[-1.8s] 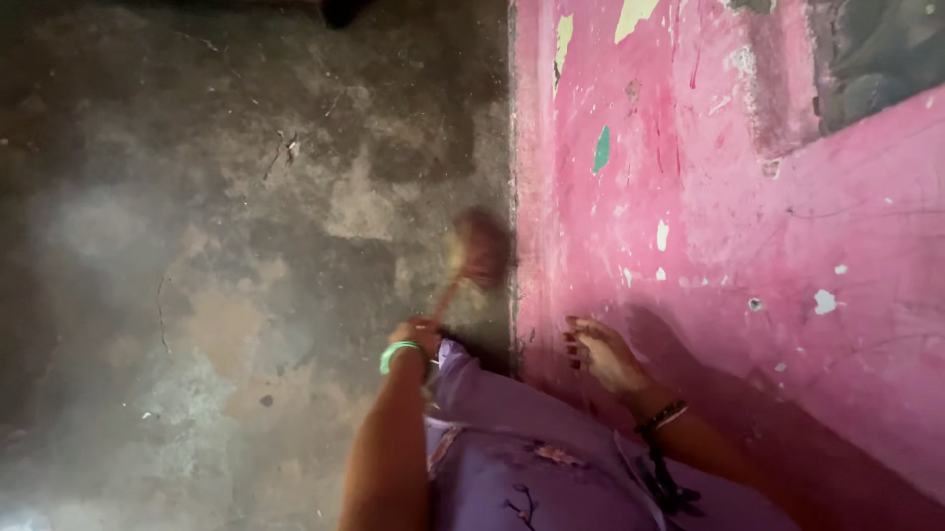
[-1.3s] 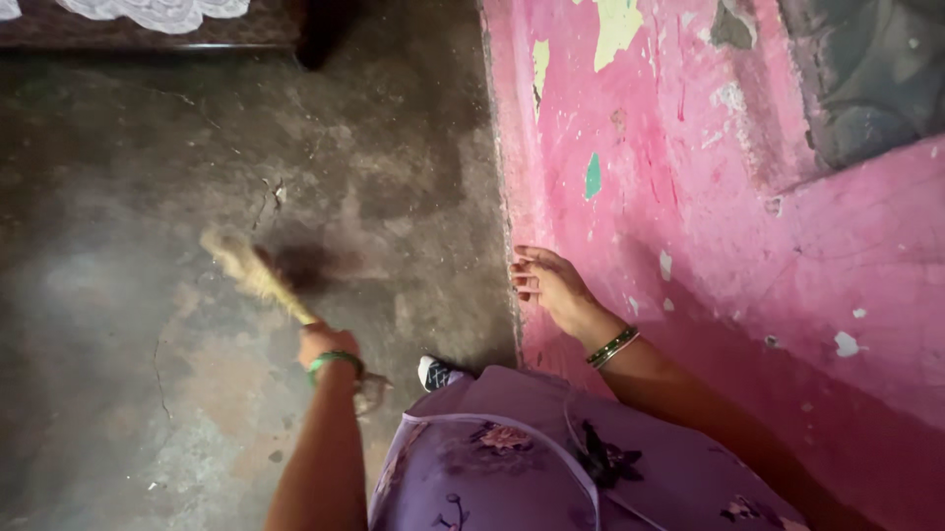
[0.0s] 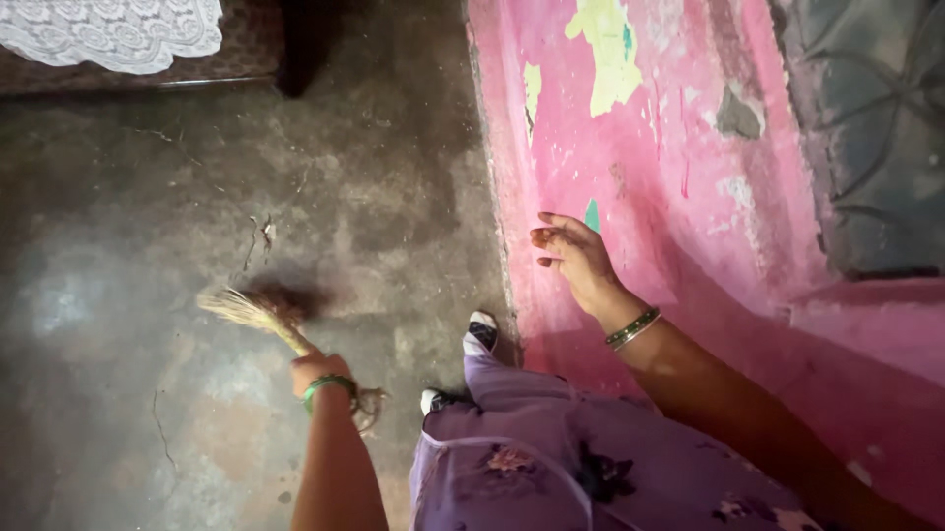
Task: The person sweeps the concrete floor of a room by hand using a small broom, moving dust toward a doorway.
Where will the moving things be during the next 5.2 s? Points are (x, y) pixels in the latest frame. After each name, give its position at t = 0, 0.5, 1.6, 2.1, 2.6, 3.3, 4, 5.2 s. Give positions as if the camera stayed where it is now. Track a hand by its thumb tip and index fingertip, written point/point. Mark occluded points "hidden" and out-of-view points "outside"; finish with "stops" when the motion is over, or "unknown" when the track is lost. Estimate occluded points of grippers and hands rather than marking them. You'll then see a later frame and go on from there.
small grass hand broom: (288, 335) (497, 215) (388, 258) (374, 190) (490, 164) (438, 179) (391, 185) (394, 109)
left hand: (326, 355)/(317, 366) (479, 295)/(463, 283) (397, 312)/(405, 319) (455, 266)/(437, 267) (496, 215)/(490, 213) (446, 237)/(442, 243) (464, 274)/(446, 267) (470, 214)/(439, 206)
right hand: (552, 240)/(543, 219) (579, 192)/(568, 179) (587, 194)/(575, 182) (587, 189)/(577, 172) (596, 195)/(585, 186) (588, 200)/(577, 190) (553, 216)/(541, 204) (451, 199)/(452, 208)

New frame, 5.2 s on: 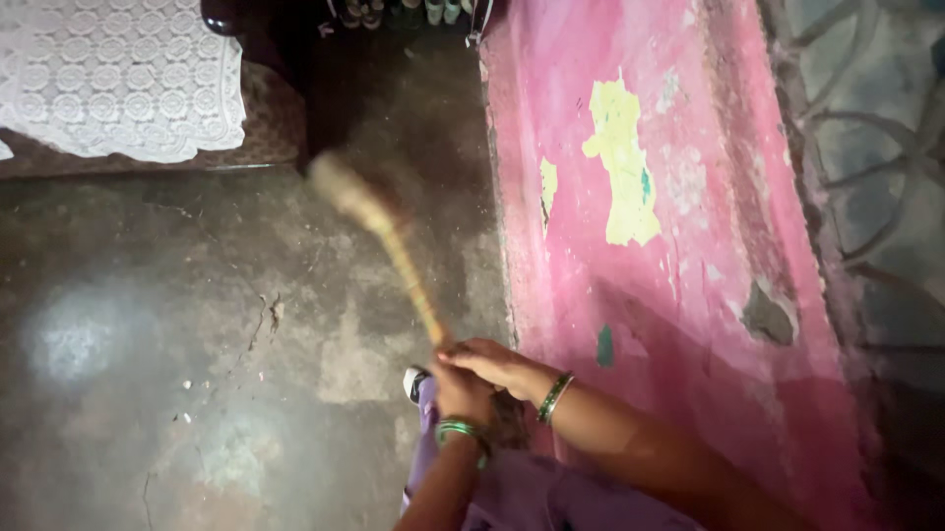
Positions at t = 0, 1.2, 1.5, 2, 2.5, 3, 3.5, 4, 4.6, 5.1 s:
small grass hand broom: (399, 254) (476, 229) (410, 265) (484, 189) (447, 243) (462, 184) (492, 176) (458, 229) (460, 154) (387, 161)
left hand: (472, 363)/(441, 349) (409, 282)/(400, 276) (404, 297)/(389, 288) (407, 322)/(396, 315) (390, 348)/(379, 347) (434, 316)/(424, 313) (434, 353)/(430, 352) (413, 328)/(410, 325) (395, 248)/(395, 241) (385, 246)/(383, 239)
right hand: (452, 355)/(453, 359) (499, 299)/(497, 278) (477, 326)/(464, 306) (542, 298)/(542, 278) (506, 308)/(490, 288) (561, 287)/(555, 258) (524, 256)/(524, 231) (506, 341)/(514, 347) (459, 203)/(462, 197) (405, 203)/(409, 203)

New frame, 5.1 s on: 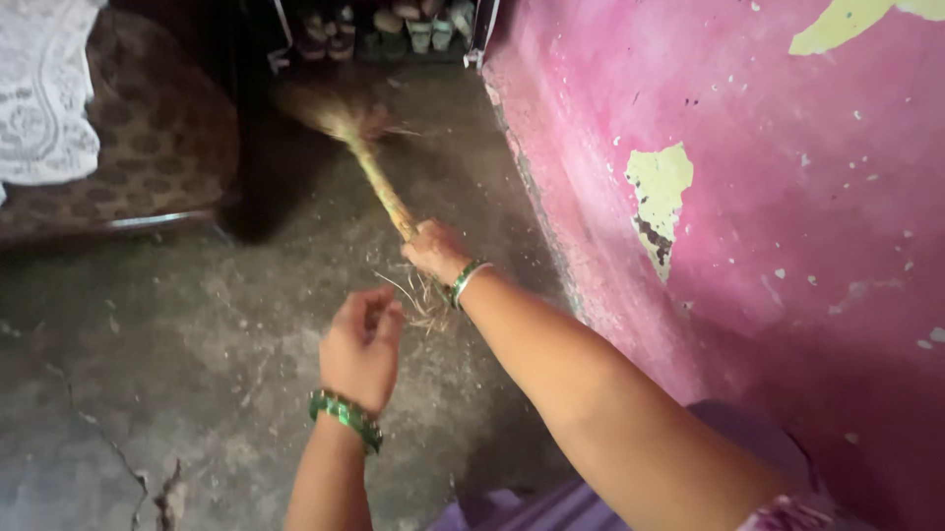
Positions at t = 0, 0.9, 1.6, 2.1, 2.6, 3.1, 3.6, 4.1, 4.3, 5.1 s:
small grass hand broom: (375, 174) (506, 173) (406, 316) (524, 298) outside outside outside outside outside outside
left hand: (394, 310)/(386, 299) (388, 342)/(382, 330) (430, 310)/(451, 317) (519, 295)/(520, 304) outside outside outside outside outside outside
right hand: (414, 245)/(420, 248) (641, 287)/(630, 257) (498, 472)/(467, 405) (546, 449)/(527, 370) outside outside outside outside outside outside

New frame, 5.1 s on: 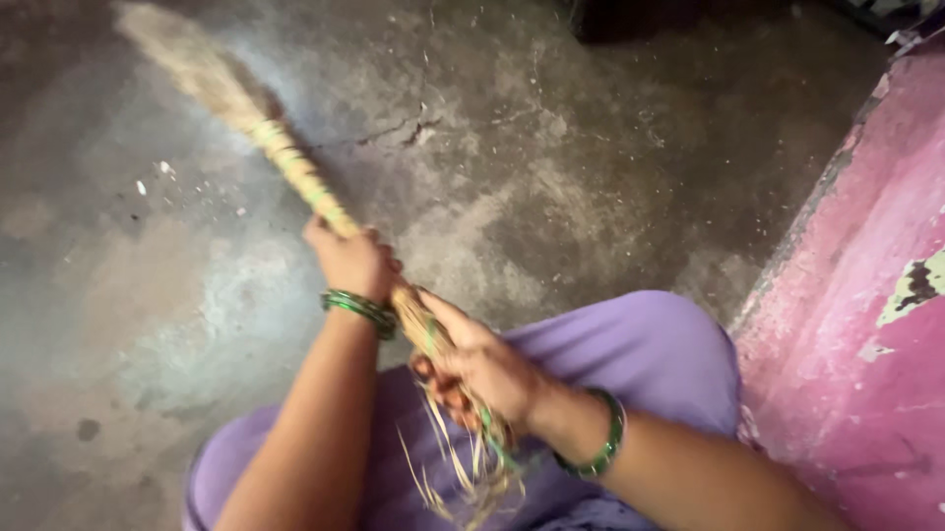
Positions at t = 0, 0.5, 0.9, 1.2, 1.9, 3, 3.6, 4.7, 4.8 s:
small grass hand broom: (314, 192) (444, 201) (322, 208) (390, 149) (299, 189) (210, 206) (276, 111) (21, 293) (106, 261)
left hand: (373, 239)/(332, 221) (453, 255)/(436, 224) (369, 256)/(331, 229) (404, 189)/(376, 151) (281, 211)/(298, 217) (201, 218)/(216, 219) (279, 202)/(254, 174) (72, 395)/(27, 385) (123, 393)/(94, 380)
right hand: (431, 371)/(409, 303) (418, 384)/(454, 313) (420, 369)/(411, 310) (429, 317)/(425, 249) (519, 166)/(500, 160) (483, 176)/(463, 175) (462, 185)/(445, 184) (418, 234)/(410, 240) (417, 230)/(408, 237)

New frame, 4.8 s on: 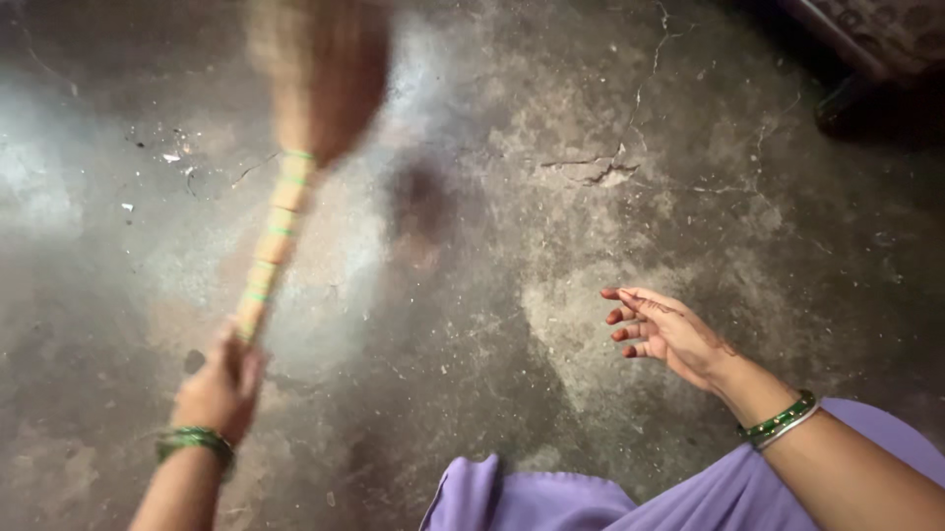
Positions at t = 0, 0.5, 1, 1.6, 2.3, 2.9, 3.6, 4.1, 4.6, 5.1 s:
small grass hand broom: (285, 211) (437, 336) (280, 232) (336, 342) (513, 189) (654, 291) (207, 202) (272, 244) (410, 291) (250, 330)
left hand: (254, 356)/(230, 328) (331, 437)/(327, 405) (243, 372)/(215, 347) (222, 462)/(194, 458) (432, 330)/(408, 318) (577, 339)/(585, 304) (273, 311)/(225, 285) (314, 363)/(275, 332) (350, 443)/(328, 395) (155, 456)/(131, 420)
right hand: (628, 297)/(604, 297) (585, 322)/(571, 310) (623, 302)/(611, 285) (609, 286)/(612, 251) (602, 247)/(610, 207) (694, 287)/(702, 250) (631, 284)/(632, 250) (620, 305)/(616, 271) (627, 312)/(624, 280) (643, 327)/(637, 292)

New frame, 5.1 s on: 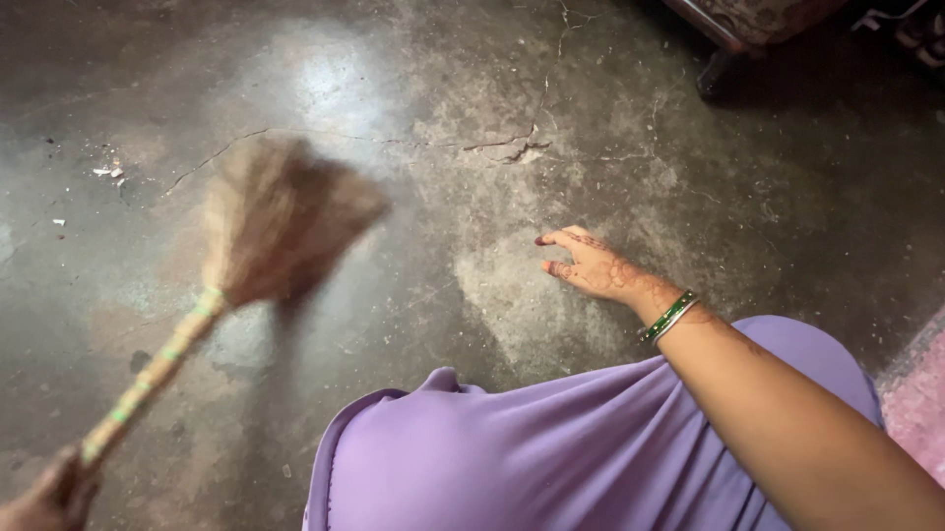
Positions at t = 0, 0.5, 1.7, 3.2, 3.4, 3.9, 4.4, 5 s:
small grass hand broom: (196, 324) (271, 153) (140, 58) (192, 3) outside (570, 61) outside outside
left hand: (109, 446)/(82, 417) (268, 287)/(244, 253) (227, 136)/(198, 130) (248, 124)/(198, 96) (253, 112)/(219, 71) (454, 111)/(472, 94) (357, 62)/(353, 49) (351, 105)/(345, 75)
right hand: (543, 269)/(539, 243) (505, 255)/(503, 226) outside outside outside outside outside outside

